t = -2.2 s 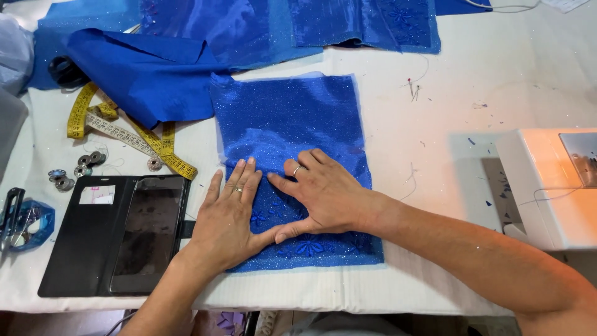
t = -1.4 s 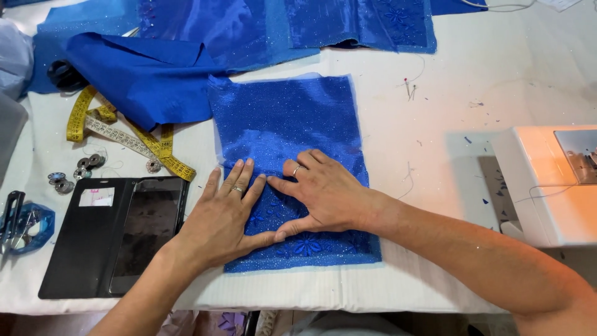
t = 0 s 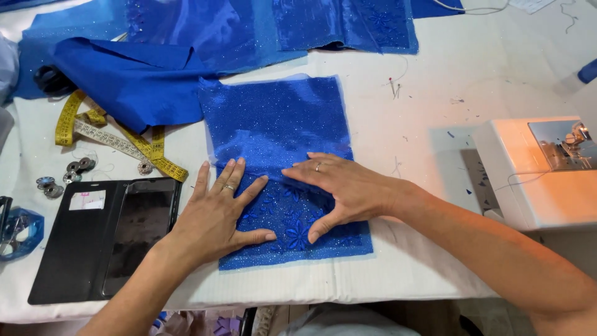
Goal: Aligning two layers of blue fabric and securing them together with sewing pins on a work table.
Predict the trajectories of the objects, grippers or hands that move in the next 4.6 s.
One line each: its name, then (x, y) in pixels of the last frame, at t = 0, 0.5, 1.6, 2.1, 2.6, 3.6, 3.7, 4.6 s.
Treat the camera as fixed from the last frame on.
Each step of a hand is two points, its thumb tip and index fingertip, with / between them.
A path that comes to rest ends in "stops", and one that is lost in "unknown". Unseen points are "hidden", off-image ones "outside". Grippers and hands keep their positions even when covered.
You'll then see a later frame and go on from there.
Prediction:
red-headed sewing pin: (392, 86) (392, 86) (392, 86) (392, 86) (392, 86) (392, 86) (393, 90) (334, 59)
left hand: (279, 238)/(266, 179) (279, 238)/(266, 178) (289, 226)/(266, 183) stops
right hand: (312, 247)/(286, 176) (307, 246)/(283, 182) (291, 253)/(267, 181) (293, 250)/(269, 179) (384, 68)/(377, 75) (393, 72)/(393, 79) (391, 82)/(394, 88) (349, 49)/(354, 44)

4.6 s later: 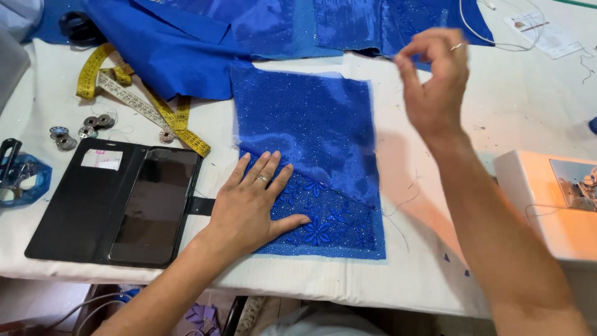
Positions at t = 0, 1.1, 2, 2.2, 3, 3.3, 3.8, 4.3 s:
red-headed sewing pin: (396, 60) (310, 171) (307, 175) (305, 182) (303, 176) (301, 175) (298, 176) hidden
right hand: (399, 54)/(407, 51) (314, 169)/(318, 169) (315, 178)/(319, 179) (312, 183)/(316, 182) (309, 183)/(316, 183) (306, 184)/(314, 182) (303, 182)/(313, 178) (338, 158)/(336, 153)

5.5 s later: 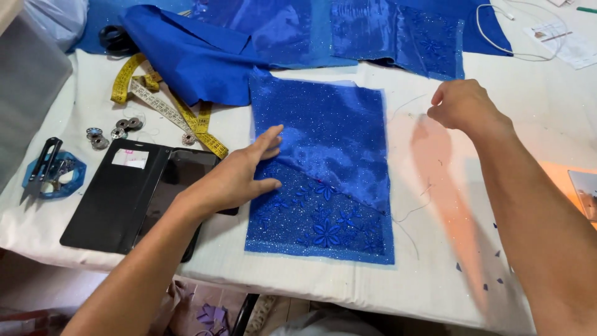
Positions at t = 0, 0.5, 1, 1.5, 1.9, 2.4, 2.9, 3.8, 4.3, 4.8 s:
silver sewing pin: (430, 114) (297, 169) (289, 122) (284, 136) (290, 156) (294, 157) (293, 157) (293, 169) stops
left hand: (278, 188)/(281, 125) (290, 196)/(275, 174) (293, 197)/(272, 172) (294, 201)/(283, 160) (292, 212)/(285, 158) (290, 211)/(286, 157) (290, 210)/(286, 158) (289, 210)/(283, 158) stops
right hand: (435, 109)/(435, 106) (292, 154)/(290, 157) (288, 104)/(287, 109) (281, 123)/(281, 127) (294, 147)/(293, 148) (297, 153)/(298, 152) (296, 152)/(297, 152) (301, 174)/(302, 169) stops

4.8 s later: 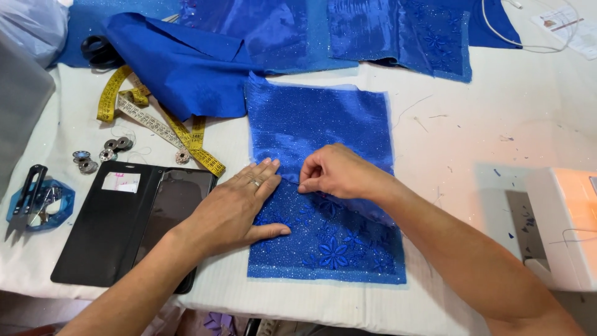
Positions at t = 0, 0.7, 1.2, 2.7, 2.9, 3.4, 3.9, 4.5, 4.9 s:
silver sewing pin: (421, 124) (421, 124) (421, 124) (410, 120) (409, 117) (365, 112) (266, 168) (265, 154) (270, 168)
left hand: (292, 234)/(280, 179) (291, 234)/(276, 178) (294, 232)/(280, 177) (289, 231)/(290, 174) (288, 228)/(289, 173) (280, 228)/(270, 137) (270, 205)/(259, 134) (268, 191)/(266, 177) (268, 191)/(265, 173)
right hand: (301, 191)/(304, 189) (299, 191)/(302, 187) (296, 188)/(300, 185) (406, 123)/(423, 124) (407, 118)/(422, 121) (377, 114)/(365, 114) (269, 164)/(264, 166) (273, 148)/(270, 147) (276, 163)/(275, 161)

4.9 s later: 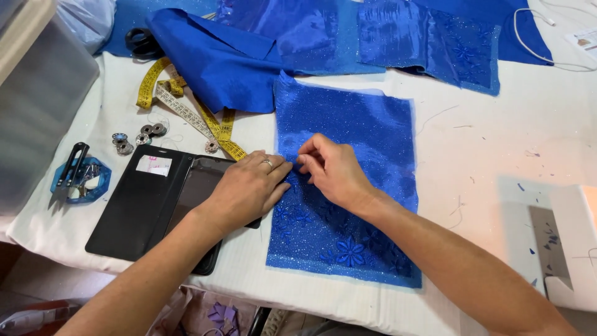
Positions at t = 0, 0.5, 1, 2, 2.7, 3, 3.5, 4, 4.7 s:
silver sewing pin: (296, 161) (294, 162) (299, 173) (297, 172) (296, 167) (294, 166) (295, 170) stops
left hand: (291, 183)/(289, 166) (290, 184)/(288, 167) (286, 186)/(286, 152) (288, 186)/(285, 167) (288, 186)/(284, 168) (288, 186)/(286, 168) (286, 186)/(287, 163) (284, 186)/(283, 155) (278, 165)/(284, 154)
right hand: (300, 157)/(299, 155) (299, 159)/(297, 156) (308, 174)/(308, 171) (306, 175)/(310, 175) (303, 170)/(311, 173) stops

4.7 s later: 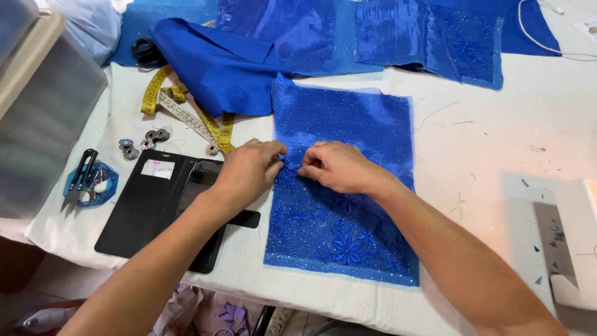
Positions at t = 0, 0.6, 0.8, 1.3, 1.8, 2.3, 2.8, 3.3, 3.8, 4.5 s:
left hand: (277, 166)/(283, 155) (281, 163)/(272, 156) (276, 162)/(269, 159) (292, 161)/(282, 153) (289, 164)/(283, 156) (291, 164)/(283, 156) (294, 164)/(285, 155) (293, 164)/(284, 153) (285, 158)/(272, 141) (287, 160)/(274, 138)

